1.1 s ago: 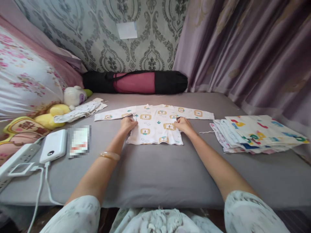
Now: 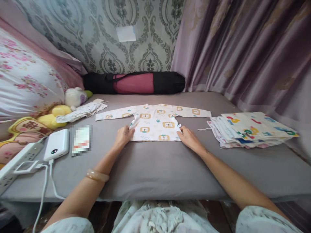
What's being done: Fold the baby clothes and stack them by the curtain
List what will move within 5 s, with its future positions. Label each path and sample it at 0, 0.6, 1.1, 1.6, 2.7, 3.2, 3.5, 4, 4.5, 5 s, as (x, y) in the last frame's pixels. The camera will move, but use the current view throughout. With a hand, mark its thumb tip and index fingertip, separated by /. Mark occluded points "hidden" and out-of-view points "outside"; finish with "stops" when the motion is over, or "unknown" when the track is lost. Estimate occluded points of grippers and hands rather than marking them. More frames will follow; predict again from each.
left hand: (133, 130)/(130, 133) (136, 116)/(132, 119) (132, 119)/(132, 115) (151, 129)/(151, 123) (144, 131)/(142, 124) stops
right hand: (178, 132)/(179, 132) (171, 122)/(169, 122) (160, 123)/(163, 117) (155, 129)/(153, 122) (175, 115)/(172, 114) (201, 113)/(203, 111) (203, 114)/(206, 112) (198, 107)/(201, 107) (200, 96)/(199, 96) (204, 96)/(206, 95)

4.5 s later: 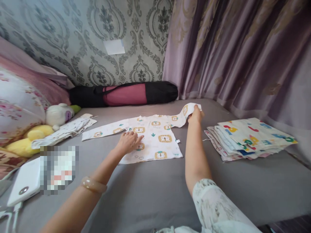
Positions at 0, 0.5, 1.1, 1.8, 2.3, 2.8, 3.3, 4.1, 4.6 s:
right hand: (195, 106)/(194, 105) (199, 106)/(201, 104) (192, 103)/(194, 100) (167, 104)/(169, 102) (141, 122)/(142, 118) (167, 106)/(164, 106) (164, 115)/(162, 112) (158, 120)/(162, 116) (148, 125)/(146, 120)

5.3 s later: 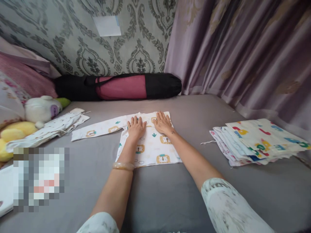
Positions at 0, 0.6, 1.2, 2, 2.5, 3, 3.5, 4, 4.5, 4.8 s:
right hand: (154, 119)/(157, 113) (157, 118)/(162, 113) (161, 118)/(165, 112) (150, 118)/(153, 112) (149, 118)/(153, 112) unknown

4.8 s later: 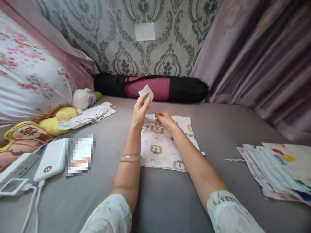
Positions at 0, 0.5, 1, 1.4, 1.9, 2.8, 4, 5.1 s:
left hand: (150, 99)/(150, 93) (182, 121)/(181, 115) (149, 118)/(150, 112) (149, 124)/(148, 119) (160, 119)/(163, 113) (159, 120)/(153, 115) (167, 123)/(165, 117) unknown
right hand: (155, 114)/(154, 114) (185, 113)/(174, 115) (179, 121)/(178, 113) (183, 122)/(185, 114) (169, 121)/(167, 114) (177, 123)/(182, 118) (171, 124)/(171, 117) (193, 125)/(192, 120)

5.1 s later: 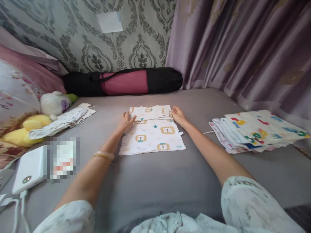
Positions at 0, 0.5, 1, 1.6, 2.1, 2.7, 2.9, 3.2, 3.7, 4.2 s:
white lion-print baby shirt: (152, 128) (153, 129) (152, 131) (153, 130) (155, 145) (154, 130) (154, 127) stops
right hand: (172, 110)/(172, 107) (181, 136)/(179, 131) (186, 148)/(175, 140) (187, 142)/(178, 140) (197, 161)/(185, 160) (179, 121)/(177, 123) (177, 117)/(177, 119) (175, 115)/(176, 116) (175, 116)/(176, 116) (169, 114)/(171, 112)

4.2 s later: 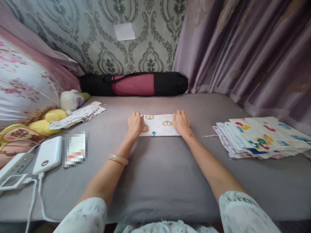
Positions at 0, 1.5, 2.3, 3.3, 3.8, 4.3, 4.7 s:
left hand: (143, 117)/(141, 115) (144, 121)/(138, 116) (149, 121)/(146, 116) (156, 126)/(157, 120) (143, 116)/(146, 112) (136, 117)/(140, 112) (128, 118)/(128, 112)
right hand: (173, 115)/(175, 114) (169, 121)/(173, 115) (165, 121)/(166, 114) (160, 124)/(159, 117) (151, 122)/(152, 116) (148, 124)/(150, 117) (142, 122)/(145, 116)

